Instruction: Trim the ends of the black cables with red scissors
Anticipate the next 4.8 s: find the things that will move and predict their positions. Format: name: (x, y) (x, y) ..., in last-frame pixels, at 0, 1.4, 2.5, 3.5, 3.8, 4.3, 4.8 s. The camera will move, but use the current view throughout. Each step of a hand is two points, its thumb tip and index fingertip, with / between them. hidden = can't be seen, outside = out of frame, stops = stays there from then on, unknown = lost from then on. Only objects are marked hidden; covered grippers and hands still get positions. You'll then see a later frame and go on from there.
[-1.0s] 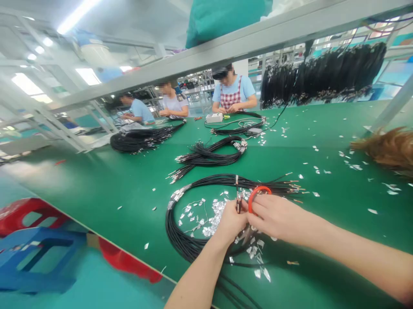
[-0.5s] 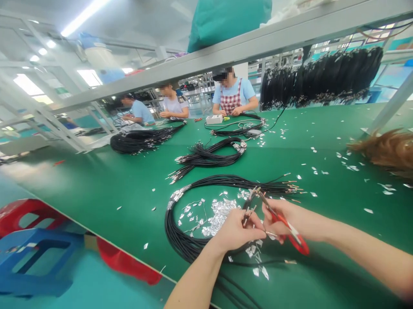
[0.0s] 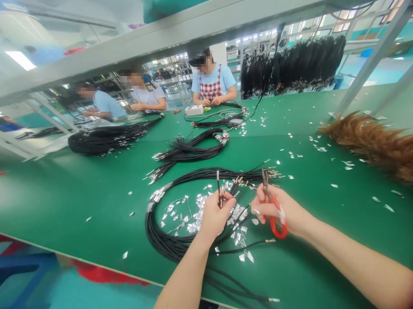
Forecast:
red-handled scissors: (272, 203) (249, 208) (246, 214) (243, 194) (243, 194) (244, 196) (248, 181)
left hand: (233, 199)/(230, 201) (219, 189)/(221, 192) (220, 197)/(218, 199) (224, 194)/(222, 195) (223, 195)/(221, 195) (224, 196)/(221, 196) (219, 189)/(225, 192)
right hand: (254, 209)/(264, 200) (230, 202)/(236, 211) (233, 208)/(233, 221) (239, 196)/(242, 192) (245, 192)/(242, 192) (253, 193)/(243, 191) (234, 181)/(235, 171)

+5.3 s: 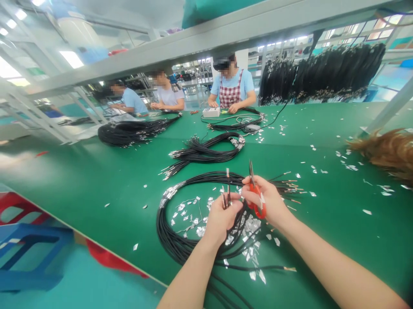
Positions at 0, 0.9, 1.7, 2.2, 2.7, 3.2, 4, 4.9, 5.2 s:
red-handled scissors: (256, 192) (256, 199) (261, 214) (263, 215) (254, 199) (273, 233) (248, 214) (244, 215) (242, 216)
left hand: (242, 199)/(238, 198) (246, 205)/(238, 205) (237, 202)/(233, 201) (243, 207)/(236, 204) (246, 211)/(241, 210) (256, 233)/(256, 230) (232, 198)/(231, 198) stops
right hand: (242, 190)/(245, 183) (240, 196)/(244, 188) (252, 214)/(250, 204) (251, 219)/(253, 213) (252, 213)/(244, 215) (268, 229)/(267, 230) (233, 205)/(242, 202) (234, 209)/(244, 206) (234, 208)/(243, 210)

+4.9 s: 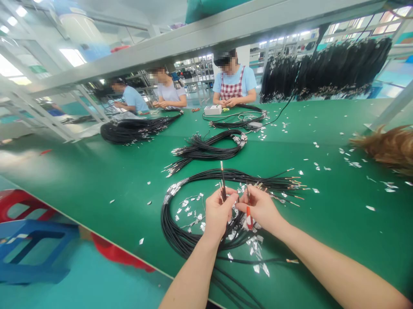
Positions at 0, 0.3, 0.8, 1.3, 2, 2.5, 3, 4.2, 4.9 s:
red-handled scissors: (248, 210) (246, 211) (246, 209) (249, 208) (250, 209) (254, 205) (272, 225) (267, 232) (262, 195)
left hand: (236, 193)/(234, 193) (235, 192)/(234, 195) (237, 195)/(235, 199) (237, 195)/(235, 199) (236, 191)/(236, 194) (243, 198)/(245, 199) (239, 197)/(241, 202) (241, 202)/(240, 204) (245, 199)/(246, 204)
right hand: (238, 205)/(248, 202) (238, 204)/(248, 205) (238, 203)/(248, 203) (235, 202)/(248, 200) (237, 203)/(249, 200) (239, 199)/(249, 197) (251, 221)/(269, 233) (252, 213)/(250, 233) (246, 193)/(251, 186)

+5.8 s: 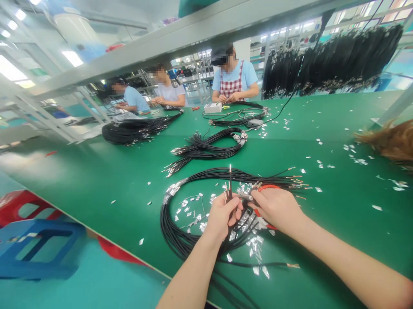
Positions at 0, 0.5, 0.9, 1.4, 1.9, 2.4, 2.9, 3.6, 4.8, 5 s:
red-handled scissors: (259, 201) (262, 208) (264, 208) (267, 208) (262, 202) (264, 205) (285, 191) (261, 192) (252, 203) (253, 203)
left hand: (241, 197)/(239, 199) (243, 199)/(240, 200) (243, 200)/(240, 202) (244, 201)/(243, 202) (246, 201)/(241, 204) (246, 204)/(240, 205) (242, 196)/(246, 198) (251, 202)/(247, 201) (248, 200)/(237, 202) (248, 200)/(238, 204)
right hand: (252, 200)/(258, 200) (256, 203)/(262, 205) (257, 204)/(264, 207) (259, 202)/(268, 206) (257, 201)/(263, 202) (263, 203)/(267, 208) (266, 189)/(270, 182) (244, 192)/(250, 184) (244, 196)/(246, 195) (246, 197)/(248, 197)

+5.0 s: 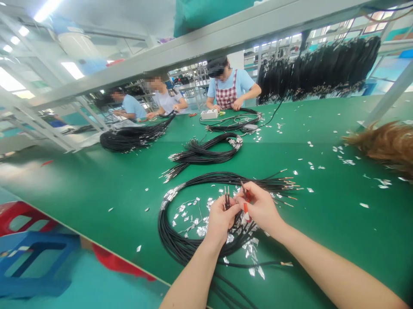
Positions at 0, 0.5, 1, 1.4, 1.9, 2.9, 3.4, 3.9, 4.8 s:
red-handled scissors: (246, 204) (249, 200) (250, 199) (249, 200) (246, 203) (276, 185) stops
looped bundle of black cables: (168, 239) (168, 240) (169, 237) (168, 237) (168, 237) (172, 231) (184, 216) (187, 214) (185, 218)
left hand: (242, 202)/(233, 206) (240, 202)/(239, 207) (238, 201)/(237, 208) (239, 204)/(232, 204) (243, 207)/(238, 205) (264, 186)/(259, 189) stops
right hand: (240, 199)/(242, 199) (236, 196)/(245, 194) (236, 197)/(245, 194) (237, 195)/(245, 193) (234, 197)/(238, 194) (261, 178)/(265, 177) (261, 176)/(269, 177) (263, 178)/(269, 176) (263, 178)/(273, 176)

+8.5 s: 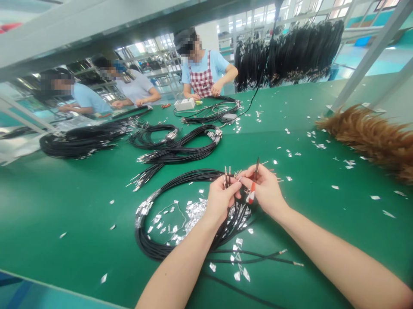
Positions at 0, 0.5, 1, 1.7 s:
red-handled scissors: (254, 184) (251, 187) (247, 187) (259, 192)
looped bundle of black cables: (143, 243) (145, 243) (142, 248) (137, 250)
left hand: (242, 181)/(237, 183) (245, 185)/(239, 188) (238, 200)/(240, 199) (247, 188)/(247, 193)
right hand: (241, 178)/(248, 176) (244, 182)/(247, 181) (246, 198)/(246, 205) (256, 187)/(255, 190)

